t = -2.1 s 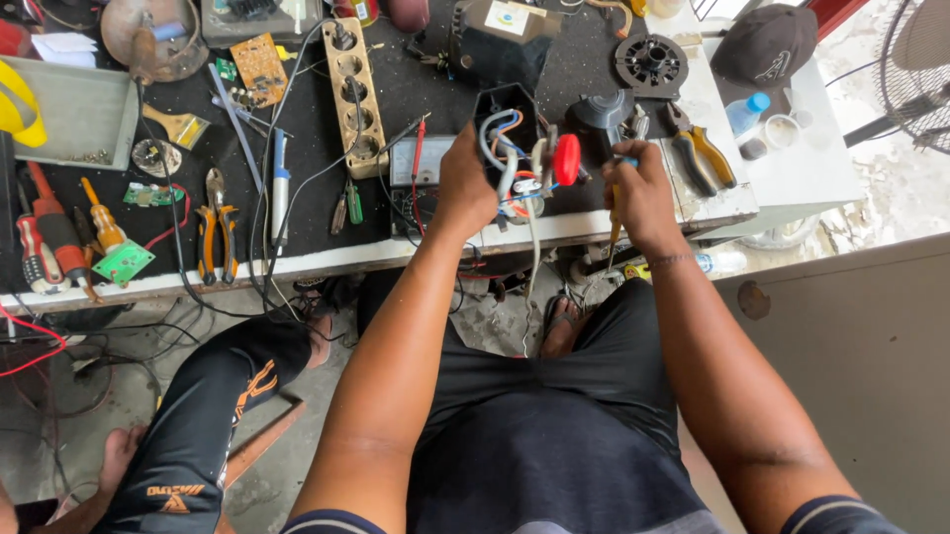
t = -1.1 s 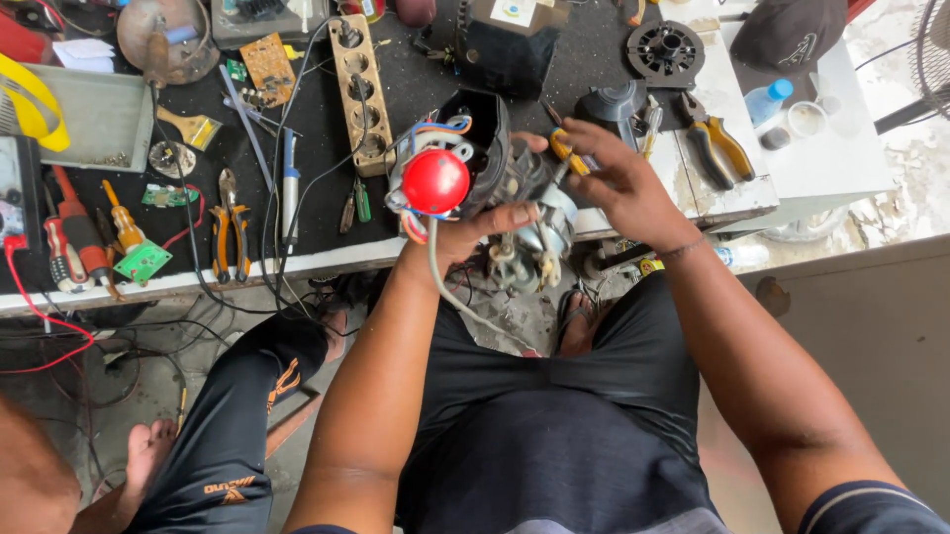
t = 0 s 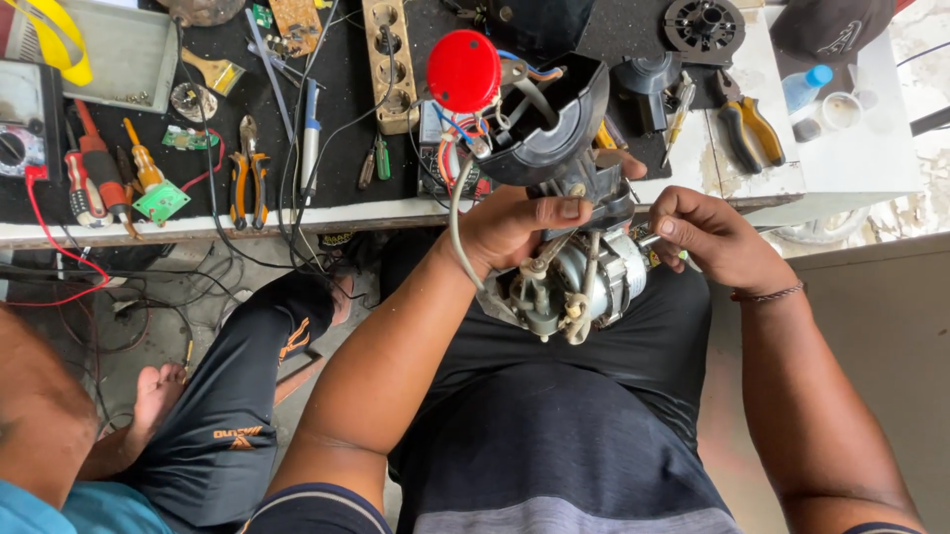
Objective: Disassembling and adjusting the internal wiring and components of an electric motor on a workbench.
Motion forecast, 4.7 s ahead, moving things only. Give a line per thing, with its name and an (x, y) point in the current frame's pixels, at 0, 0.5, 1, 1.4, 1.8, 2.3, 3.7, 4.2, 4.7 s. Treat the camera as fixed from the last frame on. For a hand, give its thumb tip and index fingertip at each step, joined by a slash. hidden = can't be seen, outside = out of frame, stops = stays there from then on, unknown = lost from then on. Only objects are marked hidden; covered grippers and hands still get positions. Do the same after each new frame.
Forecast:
electric fan motor assembly with black housing, wires and red knob: (561, 185) (565, 177) (546, 160) (534, 146) (542, 154) (547, 166) (551, 166) (545, 179) (504, 163)
left hand: (600, 203)/(634, 169) (585, 199)/(635, 168) (567, 163)/(613, 126) (537, 116)/(569, 100) (540, 121)/(583, 119) (552, 137)/(593, 146) (553, 137)/(599, 141) (550, 152)/(584, 154) (518, 130)/(533, 107)
right hand: (660, 224)/(667, 240) (671, 202)/(673, 256) (702, 201)/(650, 234) (612, 309)/(651, 229) (606, 319)/(631, 240) (609, 327)/(631, 260) (615, 331)/(637, 261) (613, 326)/(632, 261) (633, 280)/(636, 266)

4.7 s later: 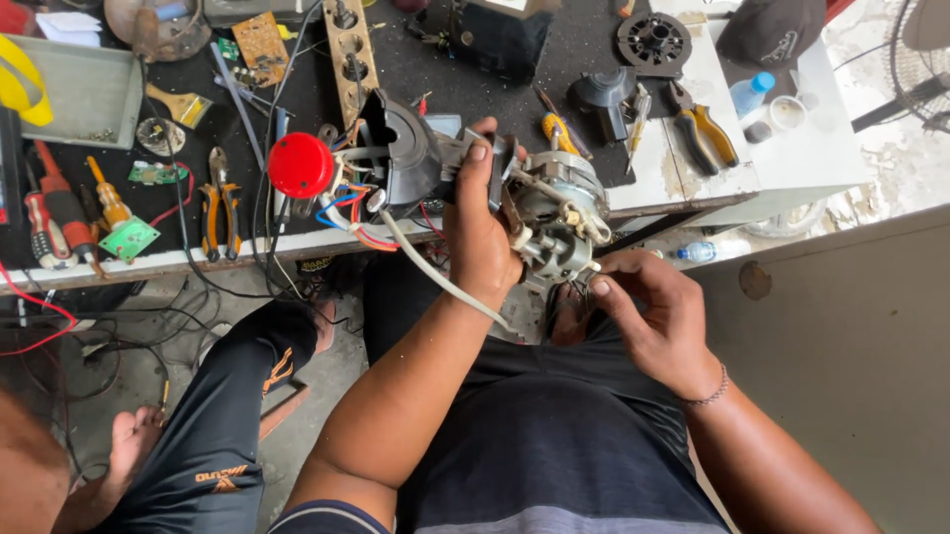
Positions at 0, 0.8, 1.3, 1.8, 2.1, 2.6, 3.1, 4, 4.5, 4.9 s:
electric fan motor assembly with black housing, wires and red knob: (468, 178) (480, 178) (527, 195) (535, 215) (538, 218) (539, 219) (537, 217) (521, 207) (521, 202) (519, 190)
left hand: (478, 146)/(492, 123) (508, 151)/(509, 130) (536, 187)/(580, 172) (542, 194)/(600, 210) (543, 200)/(602, 213) (542, 206)/(604, 216) (542, 205)/(603, 217) (521, 192)/(590, 201) (521, 193)/(594, 188) (543, 183)/(569, 151)
right hand: (600, 282)/(602, 268) (615, 271)/(589, 292) (640, 239)/(614, 222) (676, 264)/(659, 303) (662, 266)/(665, 311) (657, 300)/(647, 293) (650, 277)/(669, 320) (646, 287)/(650, 297) (647, 285)/(623, 262) (635, 303)/(574, 261)

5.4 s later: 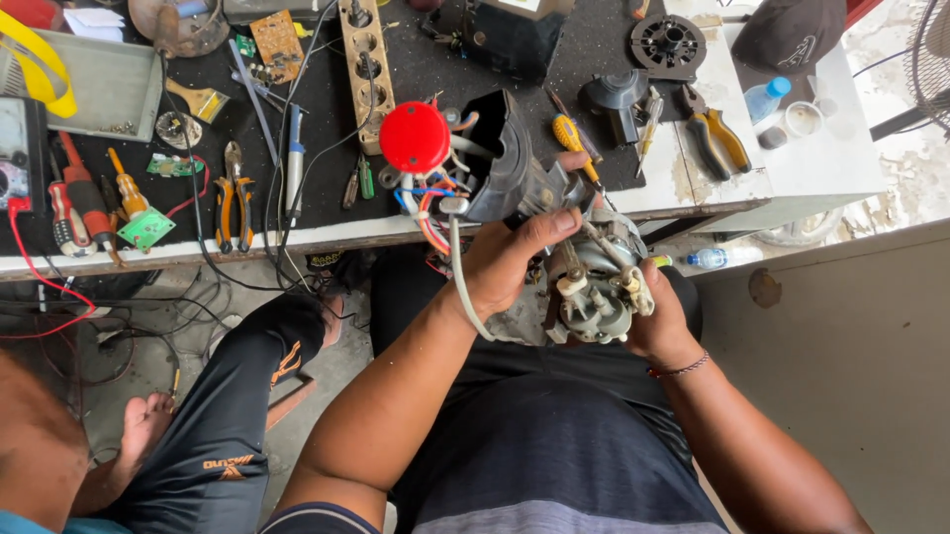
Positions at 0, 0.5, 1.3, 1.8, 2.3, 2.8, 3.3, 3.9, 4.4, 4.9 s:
electric fan motor assembly with black housing, wires and red knob: (531, 196) (524, 194) (528, 139) (529, 141) (532, 146) (536, 145) (554, 146) (574, 133) (583, 130) (585, 127)
yellow screwdriver with blue end cap: (576, 148) (576, 148) (576, 148) (590, 164) (620, 139) (692, 97) (638, 58) (605, 63) (593, 66) (594, 63)
left hand: (588, 204)/(592, 181) (579, 217)/(555, 159) (563, 150)/(524, 108) (543, 149)/(521, 115) (546, 162)/(514, 118) (557, 163)/(522, 113) (563, 190)/(513, 107) (576, 182)/(524, 101) (579, 184)/(529, 102) (587, 189)/(526, 96)
right hand: (646, 253)/(591, 269) (629, 219)/(561, 226) (558, 221)/(583, 144) (580, 183)/(594, 169) (632, 173)/(640, 141) (663, 121)/(657, 112) (610, 104)/(714, 3) (589, 109)/(665, 10) (626, 70)/(641, 23) (645, 29)/(613, 65)

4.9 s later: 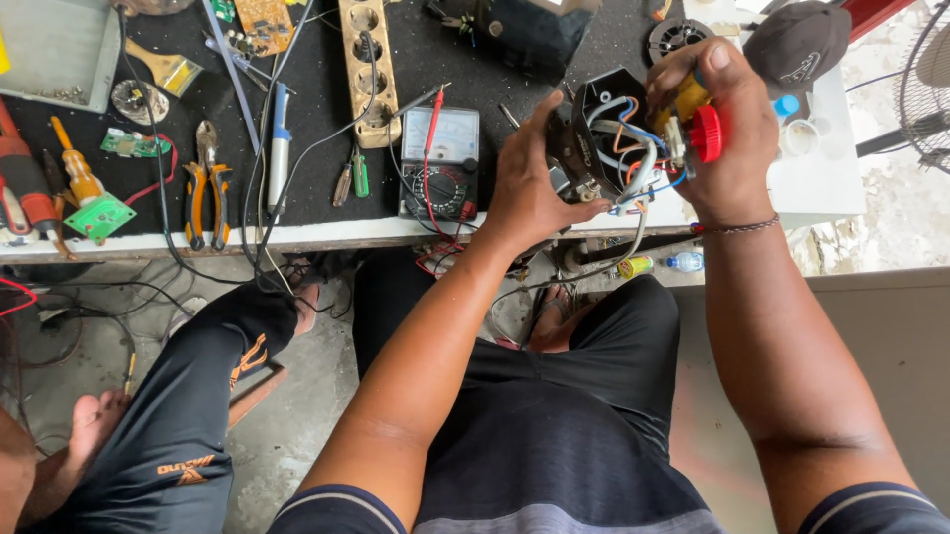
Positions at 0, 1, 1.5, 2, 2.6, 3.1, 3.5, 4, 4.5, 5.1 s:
electric fan motor assembly with black housing, wires and red knob: (612, 141) (620, 164) (620, 140) (617, 136) (629, 160) (631, 181) (620, 147) (622, 152) (614, 138) (615, 142)
yellow screwdriver with blue end cap: (683, 101) (680, 104) (675, 97) (688, 77) (697, 102) (680, 98) (695, 118) (698, 104) (674, 95) (696, 98)
right hand: (716, 53)/(667, 85) (708, 56)/(697, 74) (700, 55)/(672, 77) (704, 21)/(713, 72) (713, 55)/(703, 75) (690, 58)/(684, 71) (707, 77)/(706, 50) (705, 74)/(709, 70) (701, 44)/(705, 51) (710, 55)/(700, 49)

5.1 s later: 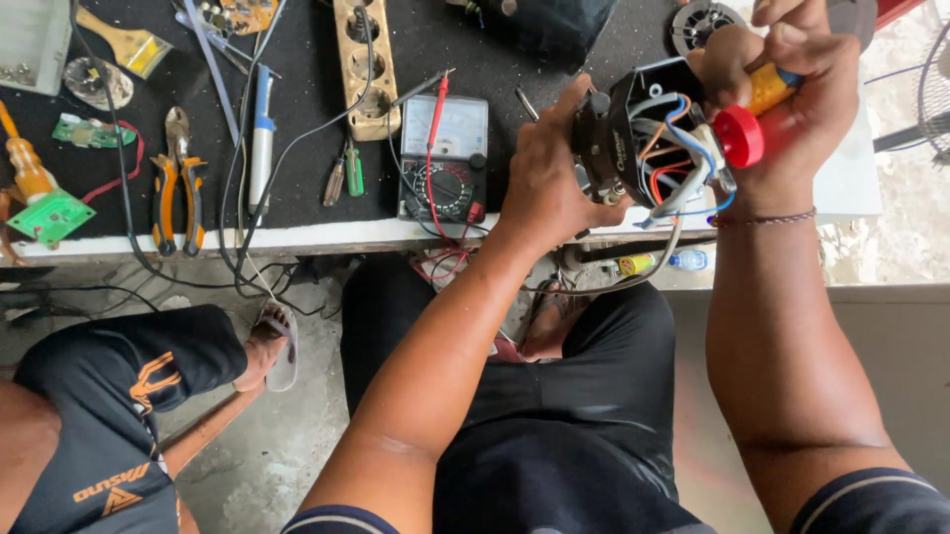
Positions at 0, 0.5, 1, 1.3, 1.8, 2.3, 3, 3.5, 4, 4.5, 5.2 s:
yellow screwdriver with blue end cap: (760, 93) (752, 89) (751, 89) (756, 82) (771, 80) (755, 76) (763, 86) (742, 69) (724, 80) (734, 73) (765, 71)
right hand: (783, 41)/(770, 34) (776, 42)/(759, 56) (773, 41)/(762, 56) (776, 38)/(771, 45) (771, 48)/(797, 51) (783, 30)/(754, 55) (777, 53)/(775, 38) (786, 35)/(814, 52) (752, 54)/(769, 43) (750, 50)/(755, 35) (808, 58)/(766, 22)

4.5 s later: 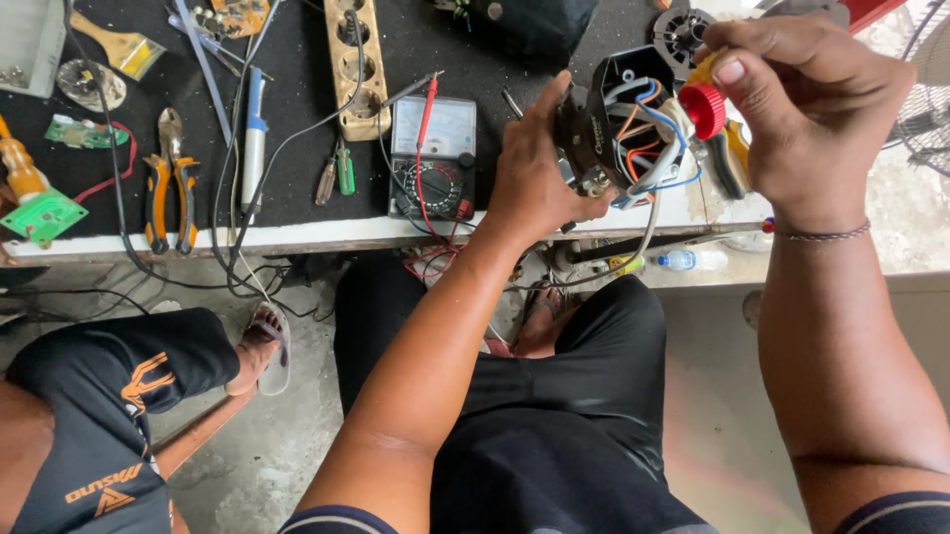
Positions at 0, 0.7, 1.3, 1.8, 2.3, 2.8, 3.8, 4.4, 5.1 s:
yellow screwdriver with blue end cap: (705, 71) (733, 69) (707, 70) (716, 74) (735, 63) (709, 69) (715, 71) (726, 80) (730, 70)
right hand: (719, 49)/(724, 35) (771, 56)/(732, 22) (712, 48)/(747, 43) (734, 54)/(729, 33) (723, 66)/(745, 5) (747, 40)/(702, 49) (740, 49)/(715, 38) (762, 60)/(719, 47) (753, 71)/(736, 37)

